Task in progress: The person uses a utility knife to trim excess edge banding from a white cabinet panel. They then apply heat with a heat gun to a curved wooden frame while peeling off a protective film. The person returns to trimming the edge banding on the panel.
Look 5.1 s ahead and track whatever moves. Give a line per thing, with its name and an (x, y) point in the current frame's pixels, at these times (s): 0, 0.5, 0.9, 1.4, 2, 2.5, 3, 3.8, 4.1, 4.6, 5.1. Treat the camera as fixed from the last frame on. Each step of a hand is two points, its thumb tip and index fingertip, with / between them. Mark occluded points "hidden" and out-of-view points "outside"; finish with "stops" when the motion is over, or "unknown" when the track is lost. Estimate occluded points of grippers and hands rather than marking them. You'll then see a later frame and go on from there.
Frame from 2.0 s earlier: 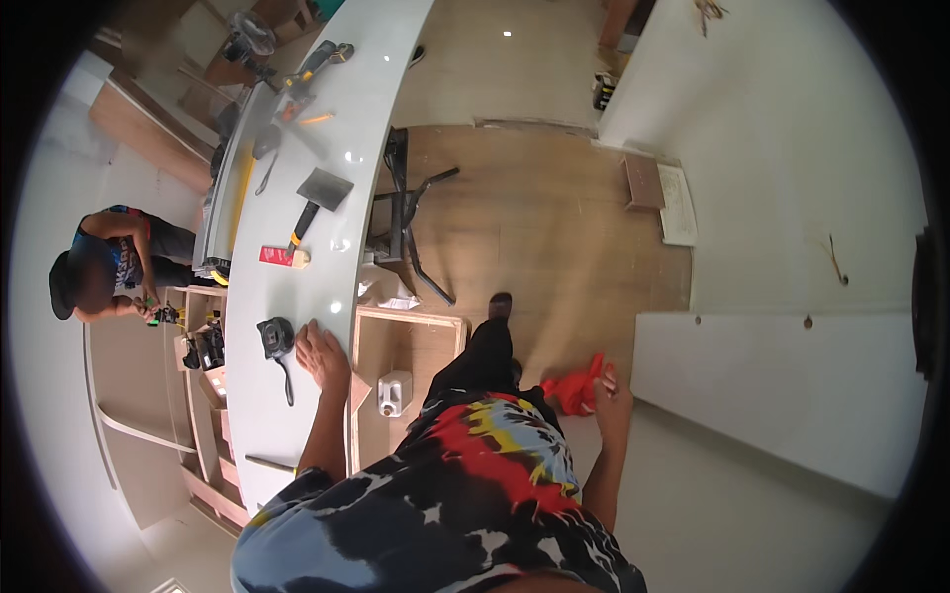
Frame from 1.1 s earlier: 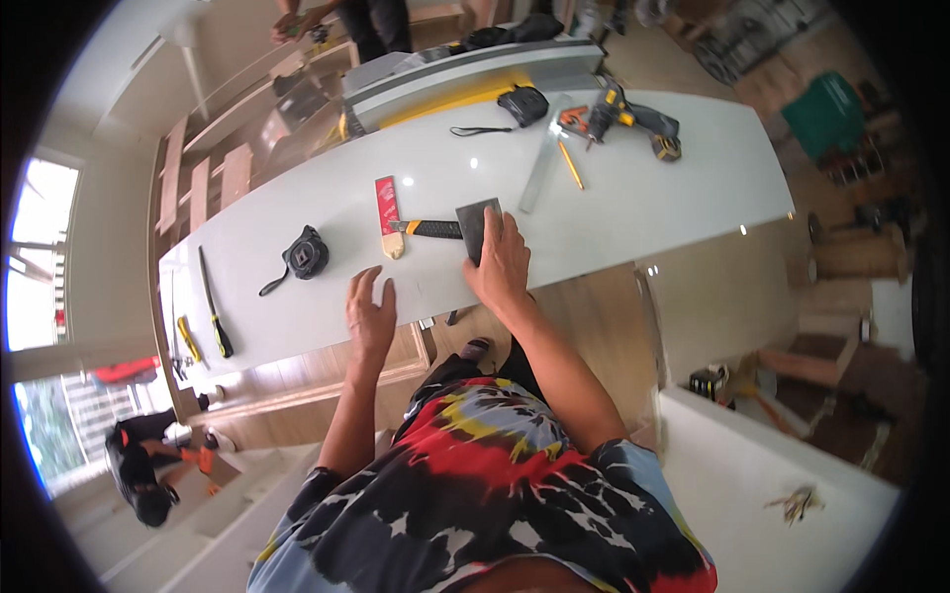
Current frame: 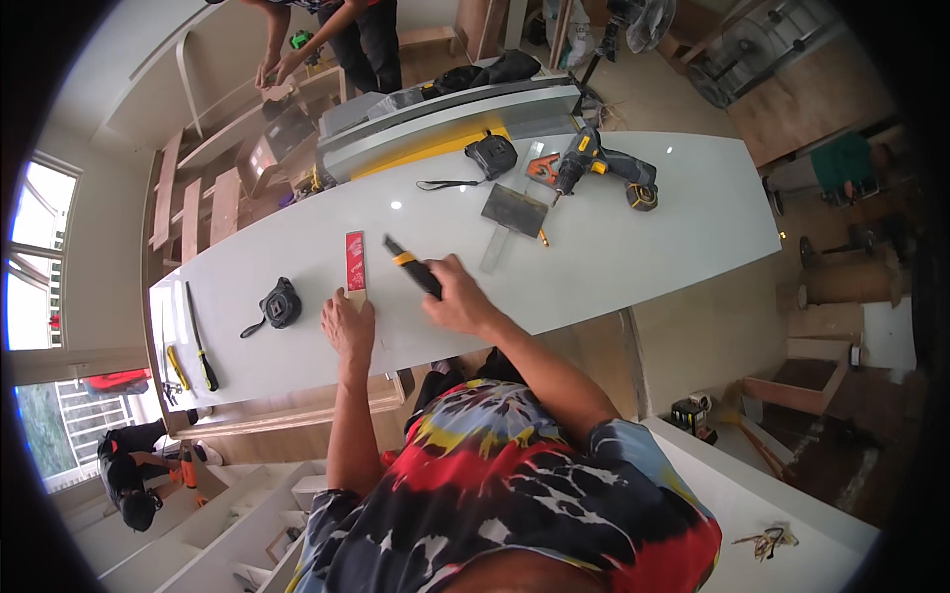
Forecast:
black and yellow utility knife: (416, 270) (565, 293) (597, 279) (557, 285) (555, 274) (453, 326) (437, 341) (438, 336) (438, 341) stops
red sanding stick with beige handle: (355, 268) (408, 251) (525, 201) (502, 192) stops
left hand: (365, 305)/(341, 289) (394, 282)/(394, 276) (494, 220)/(493, 222) (377, 311)/(369, 306) (430, 354)/(443, 362) (415, 352)/(416, 356) (421, 354)/(421, 358) (411, 349)/(411, 357) (413, 351)/(411, 358) stops
right hand: (432, 295)/(429, 266) (559, 299)/(558, 289) (593, 278)/(585, 284) (555, 286)/(551, 293) (555, 254)/(552, 259) (461, 336)/(465, 324) (455, 348)/(458, 334) (456, 345)/(464, 332) (457, 349)/(462, 335) (458, 351)/(460, 338) (464, 346)/(464, 342)

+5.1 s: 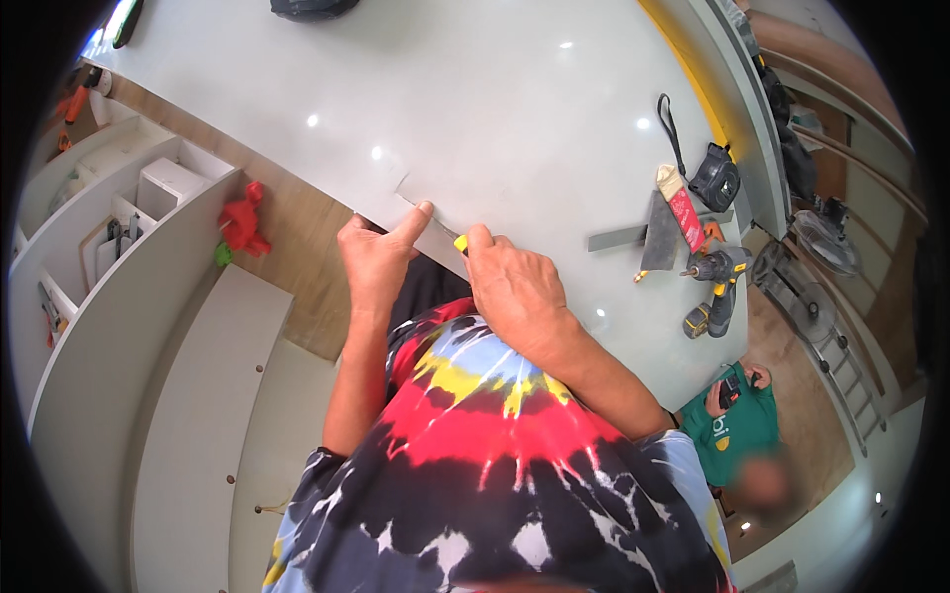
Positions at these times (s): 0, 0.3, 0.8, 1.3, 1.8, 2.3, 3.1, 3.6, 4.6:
black and yellow utility knife: (465, 246) (466, 247) (470, 240) (478, 245) (479, 246) (469, 236) (480, 243) (476, 244) (483, 249)
left hand: (425, 202)/(408, 204) (424, 204)/(410, 210) (430, 204)/(414, 204) (426, 199)/(412, 203) (429, 199)/(413, 200) (428, 198)/(410, 200) (429, 196)/(402, 181) (432, 199)/(406, 184) (434, 205)/(404, 204)

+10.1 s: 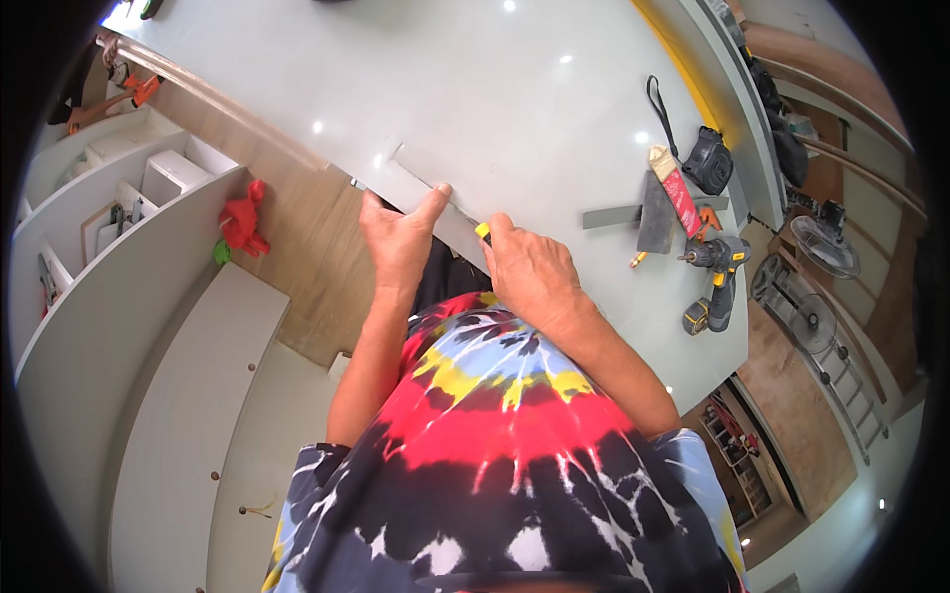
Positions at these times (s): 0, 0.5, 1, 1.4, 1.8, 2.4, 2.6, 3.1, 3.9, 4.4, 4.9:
black and yellow utility knife: (484, 233) (484, 227) (500, 231) (491, 235) (490, 238) (499, 228) (516, 237) (492, 240) (488, 235) (539, 234) (510, 242)
left hand: (440, 184)/(406, 169) (446, 187)/(409, 170) (446, 184)/(407, 163) (447, 185)/(412, 166) (449, 185)/(412, 164) (452, 187)/(408, 165) (450, 187)/(408, 166) (451, 189)/(408, 167) stops
right hand: (488, 248)/(503, 242) (484, 241)/(502, 237) (497, 241)/(517, 238) (487, 245)/(507, 242) (489, 249)/(507, 246) (496, 241)/(514, 236) (508, 245)/(528, 241) (490, 251)/(509, 247) (488, 247)/(507, 244) (529, 238)/(546, 240) (503, 250)/(523, 248)

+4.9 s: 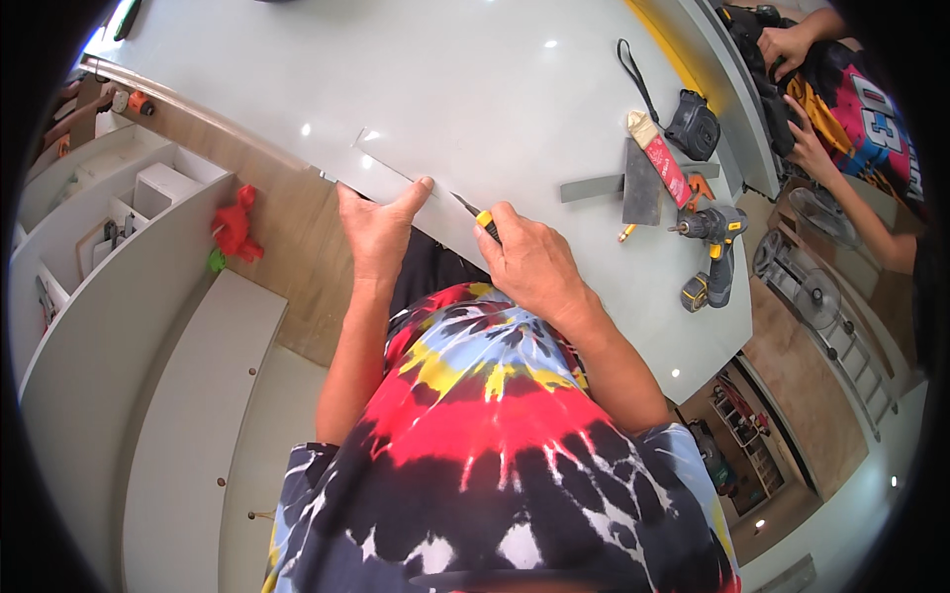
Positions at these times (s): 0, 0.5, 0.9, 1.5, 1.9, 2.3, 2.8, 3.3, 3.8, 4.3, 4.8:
black and yellow utility knife: (487, 222) (473, 226) (470, 224) (467, 219) (471, 219) (483, 222) (473, 229) (470, 225) (470, 220) (490, 226) (478, 230)

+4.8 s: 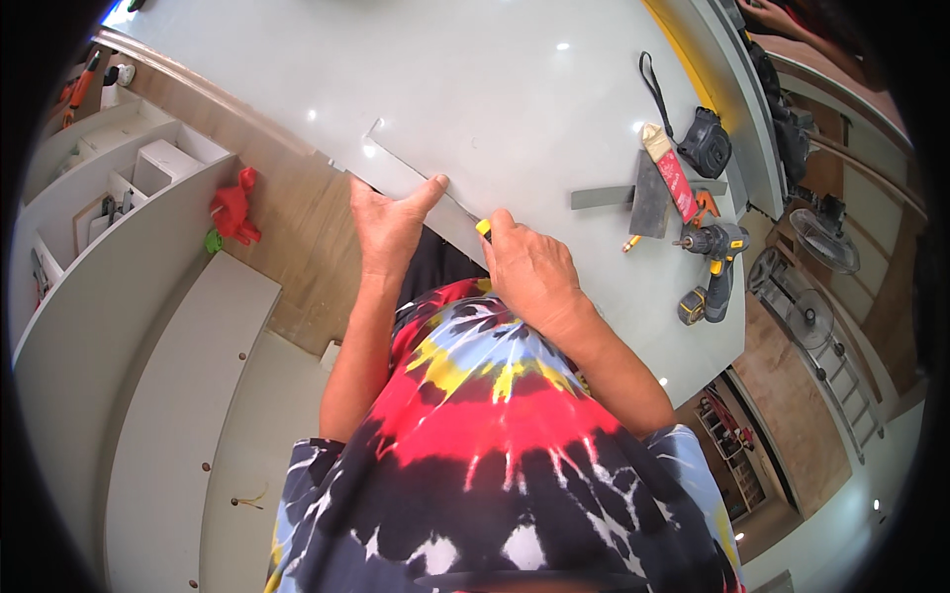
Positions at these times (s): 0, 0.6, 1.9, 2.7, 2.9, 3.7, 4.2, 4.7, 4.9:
black and yellow utility knife: (485, 230) (481, 222) (489, 230) (486, 231) (486, 232) (505, 238) (493, 232) (491, 229) (490, 224)
left hand: (442, 176)/(398, 146) (446, 182)/(397, 151) (449, 178)/(407, 150) (450, 181)/(406, 149) (449, 183)/(403, 150) (451, 184)/(404, 151) (451, 185)/(404, 151) (455, 185)/(408, 150) (462, 190)/(419, 154)

